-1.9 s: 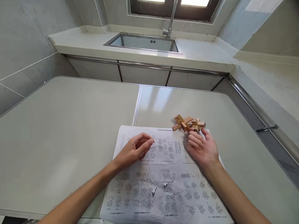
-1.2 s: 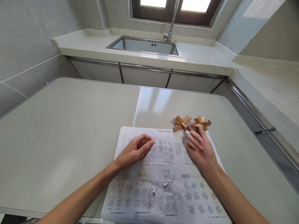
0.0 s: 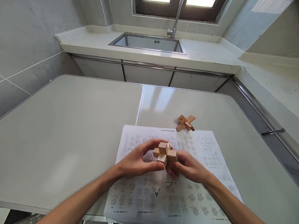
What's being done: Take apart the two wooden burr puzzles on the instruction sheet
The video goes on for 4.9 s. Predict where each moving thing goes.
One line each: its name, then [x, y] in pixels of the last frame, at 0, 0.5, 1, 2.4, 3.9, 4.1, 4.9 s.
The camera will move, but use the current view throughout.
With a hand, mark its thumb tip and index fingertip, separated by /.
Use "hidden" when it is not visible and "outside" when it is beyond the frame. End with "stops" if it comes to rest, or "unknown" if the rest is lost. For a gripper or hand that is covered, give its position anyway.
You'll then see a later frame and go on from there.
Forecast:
light wooden burr puzzle: [165, 153] [165, 154] [162, 149] [162, 159] [163, 155] [164, 156] [163, 151]
left hand: [167, 169]/[170, 144] [166, 172]/[168, 143] [167, 162]/[166, 137] [166, 185]/[169, 148] [164, 181]/[170, 143] [163, 181]/[171, 144] [164, 169]/[170, 135]
right hand: [167, 162]/[170, 174] [166, 161]/[170, 173] [162, 157]/[165, 157] [165, 166]/[166, 173] [171, 152]/[168, 167] [171, 152]/[170, 169] [171, 150]/[167, 161]

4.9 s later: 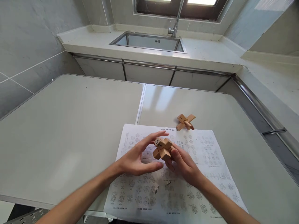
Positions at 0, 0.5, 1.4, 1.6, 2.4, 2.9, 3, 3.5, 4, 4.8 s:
light wooden burr puzzle: [163, 149] [163, 148] [169, 140] [168, 140] [166, 143] [164, 142] [164, 143] hidden hidden hidden
light notched wooden piece: hidden hidden hidden hidden hidden hidden hidden [161, 143] [154, 143] [157, 146]
light notched wooden piece: hidden hidden hidden hidden hidden hidden hidden [170, 136] [170, 138] [166, 143]
left hand: [163, 167]/[169, 133] [166, 162]/[166, 139] [144, 135]/[140, 123] [142, 135]/[139, 123] [162, 153]/[160, 151] [163, 153]/[160, 151] [163, 155]/[160, 151] [163, 156]/[157, 148] [162, 151]/[150, 150] [164, 158]/[155, 150]
right hand: [171, 149]/[167, 159] [170, 150]/[171, 162] [177, 145]/[174, 157] [177, 146]/[174, 157] [173, 148]/[171, 158] [169, 147]/[165, 149] [168, 148]/[164, 148] [172, 141]/[169, 136] [171, 142]/[173, 141] [167, 147]/[169, 145]

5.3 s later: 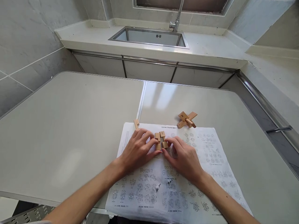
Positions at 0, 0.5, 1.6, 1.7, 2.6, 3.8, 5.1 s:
brown wooden cross puzzle: [187, 120] [187, 120] [187, 120] [187, 120] [187, 120] [187, 120] [171, 134]
light notched wooden piece: [158, 141] [157, 141] [145, 133] [145, 132] hidden [126, 129] [126, 129]
light notched wooden piece: [164, 140] [162, 141] [149, 132] [149, 131] [137, 128] [132, 129] [132, 129]
left hand: [160, 149]/[157, 144] [161, 150]/[160, 133] [150, 138]/[152, 125] [151, 138]/[152, 126] [141, 137]/[142, 131] [160, 156]/[168, 155] [160, 149]/[157, 134]
right hand: [165, 147]/[165, 143] [165, 149]/[162, 143] [165, 151]/[160, 143] [165, 151]/[160, 143] [165, 150]/[159, 144] [196, 122]/[188, 130] [179, 140]/[185, 152]

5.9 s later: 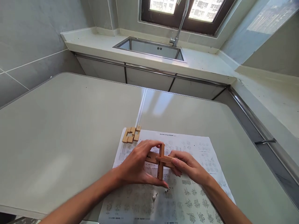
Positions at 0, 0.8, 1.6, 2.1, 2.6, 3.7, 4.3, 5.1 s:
brown wooden cross puzzle: [161, 161] [161, 157] [169, 138] stops
brown notched wooden slat: hidden hidden [161, 155] [155, 148] [154, 147] [155, 147] [154, 147] [153, 141]
left hand: [168, 190]/[165, 146] [165, 187]/[166, 143] [163, 160]/[163, 156] [155, 150]/[157, 139] [153, 148]/[154, 142] [153, 147]/[148, 147] [153, 147]/[147, 147] [155, 153]/[157, 152]
right hand: [171, 159]/[174, 170] [169, 156]/[171, 168] [177, 141]/[175, 153] stops

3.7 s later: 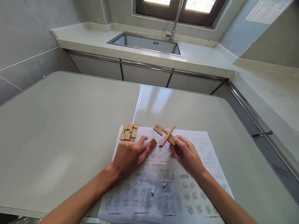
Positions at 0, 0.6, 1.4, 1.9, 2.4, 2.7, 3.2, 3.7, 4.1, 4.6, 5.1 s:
brown wooden cross puzzle: [166, 136] [167, 135] [167, 135] [167, 136] [161, 151] [160, 155] [159, 157] [164, 156] [167, 156] stops
brown notched wooden slat: [152, 144] [151, 144] [150, 138] [143, 127] stops
left hand: [150, 144]/[146, 144] [150, 144]/[144, 144] [153, 150]/[155, 149] [147, 142]/[147, 136] [150, 147]/[157, 141] [151, 150]/[156, 149] [152, 150]/[156, 151] [153, 151]/[156, 152] [161, 162]/[158, 154] stops
right hand: [175, 138]/[174, 149] [175, 138]/[174, 149] [175, 137]/[174, 149] [175, 138]/[174, 149] [168, 150]/[170, 160] [168, 154]/[160, 151] [170, 162]/[158, 150] [171, 155]/[164, 150] [170, 152]/[165, 151] stops

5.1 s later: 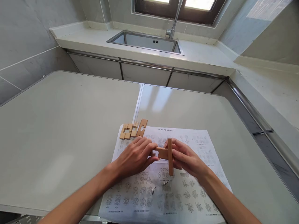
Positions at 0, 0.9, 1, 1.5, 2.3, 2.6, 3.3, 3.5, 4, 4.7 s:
brown notched wooden slat: hidden hidden hidden hidden [159, 147] [157, 146] [156, 149] [156, 152] [154, 158] [155, 152]
brown slotted wooden slat: hidden hidden hidden hidden [172, 146] [166, 148] [166, 148] [166, 148] [166, 149] [163, 151]
left hand: [160, 159]/[157, 151] [160, 160]/[156, 152] [160, 160]/[156, 152] [161, 159]/[156, 152] [157, 151]/[153, 149] [154, 148]/[154, 147] [153, 156]/[158, 147] [153, 161]/[160, 152] [158, 175]/[161, 155] [161, 168]/[160, 153]
right hand: [171, 150]/[166, 151] [171, 147]/[166, 150] [171, 147]/[167, 150] [172, 154]/[168, 150] [171, 144]/[170, 138] [167, 146]/[165, 137] [168, 144]/[166, 137] [168, 145]/[166, 137] [168, 146]/[166, 138] [165, 147]/[162, 140]

